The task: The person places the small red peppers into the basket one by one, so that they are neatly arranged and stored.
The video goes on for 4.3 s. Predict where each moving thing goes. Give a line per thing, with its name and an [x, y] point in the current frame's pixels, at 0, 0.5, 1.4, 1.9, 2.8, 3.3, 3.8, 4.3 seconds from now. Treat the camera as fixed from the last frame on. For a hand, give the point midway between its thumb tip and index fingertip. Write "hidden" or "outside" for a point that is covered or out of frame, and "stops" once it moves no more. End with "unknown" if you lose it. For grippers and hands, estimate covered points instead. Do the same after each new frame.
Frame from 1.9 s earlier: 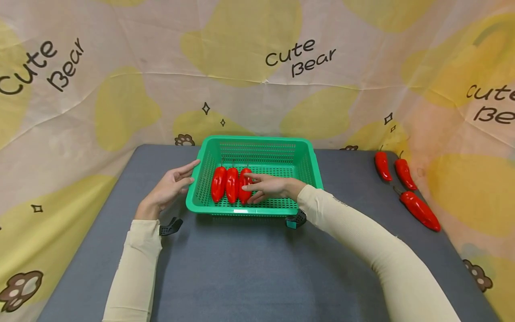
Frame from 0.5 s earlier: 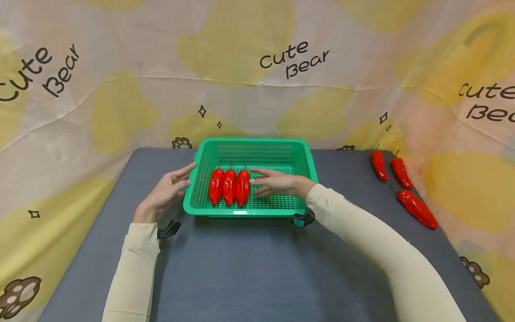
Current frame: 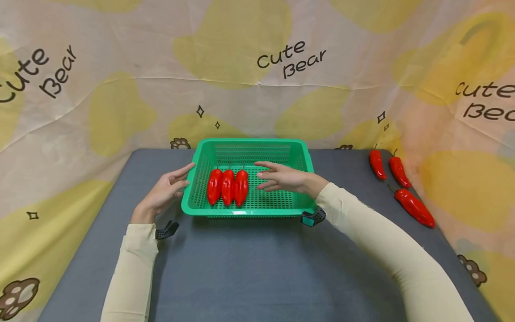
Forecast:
small red pepper: [377, 165] [377, 165] [377, 165] [377, 165] [377, 165] [376, 163] [372, 162] [361, 164]
right hand: [253, 170] [266, 169] [318, 159] [343, 155] [382, 143] [378, 150] [369, 160] [362, 171]

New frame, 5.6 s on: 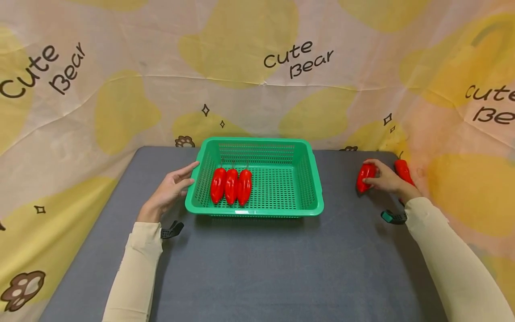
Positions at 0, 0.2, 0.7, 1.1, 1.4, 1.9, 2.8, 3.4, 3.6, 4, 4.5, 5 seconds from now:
small red pepper: [366, 177] [366, 172] [358, 159] [348, 155] [339, 153] [322, 149] [288, 153] [273, 154] [270, 157] [266, 166] [262, 175] [261, 177]
right hand: [361, 171] [362, 166] [356, 154] [346, 149] [337, 147] [321, 145] [284, 148] [269, 149] [266, 152] [261, 161] [258, 168] [256, 170]

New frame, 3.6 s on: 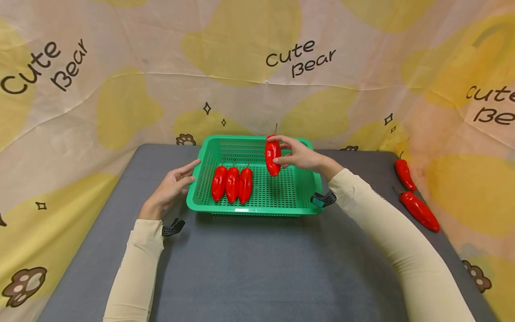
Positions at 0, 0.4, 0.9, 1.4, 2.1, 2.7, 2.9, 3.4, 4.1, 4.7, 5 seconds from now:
small red pepper: [273, 156] [268, 164] [264, 173] [263, 176] [260, 184] stops
right hand: [268, 151] [262, 159] [259, 167] [258, 169] [255, 177] stops

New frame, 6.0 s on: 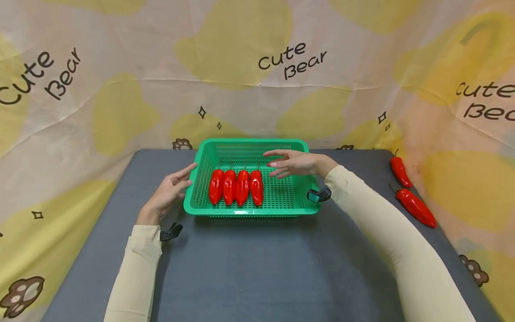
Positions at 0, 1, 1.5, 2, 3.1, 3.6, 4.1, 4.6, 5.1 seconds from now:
small red pepper: [416, 207] [416, 207] [416, 207] [416, 207] [416, 207] [416, 207] [410, 211] stops
right hand: [265, 161] [309, 155] [334, 155] [355, 164] [401, 174] [407, 185] [403, 199] [398, 201] [395, 204]

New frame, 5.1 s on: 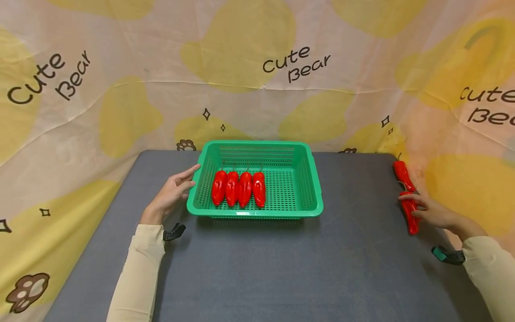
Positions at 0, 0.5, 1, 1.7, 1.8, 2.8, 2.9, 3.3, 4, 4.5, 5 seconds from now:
small red pepper: [410, 212] [407, 205] [395, 201] [382, 182] [380, 180] [339, 171] [334, 170] [316, 171] [286, 177] [277, 181] [274, 185]
right hand: [398, 207] [396, 200] [388, 195] [379, 174] [378, 172] [337, 163] [332, 163] [313, 164] [283, 170] [273, 174] [268, 180]

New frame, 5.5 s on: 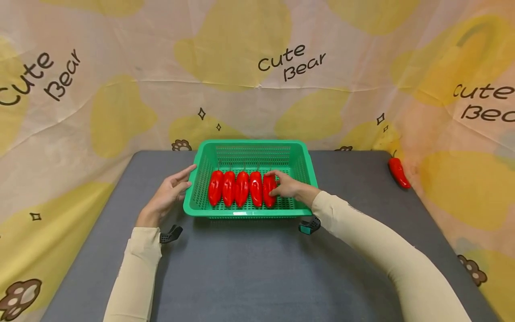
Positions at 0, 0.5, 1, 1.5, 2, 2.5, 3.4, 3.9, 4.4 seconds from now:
right hand: [263, 185] [263, 184] [261, 184] [264, 179] [280, 166] [327, 149] [387, 151] [395, 161] [390, 175]

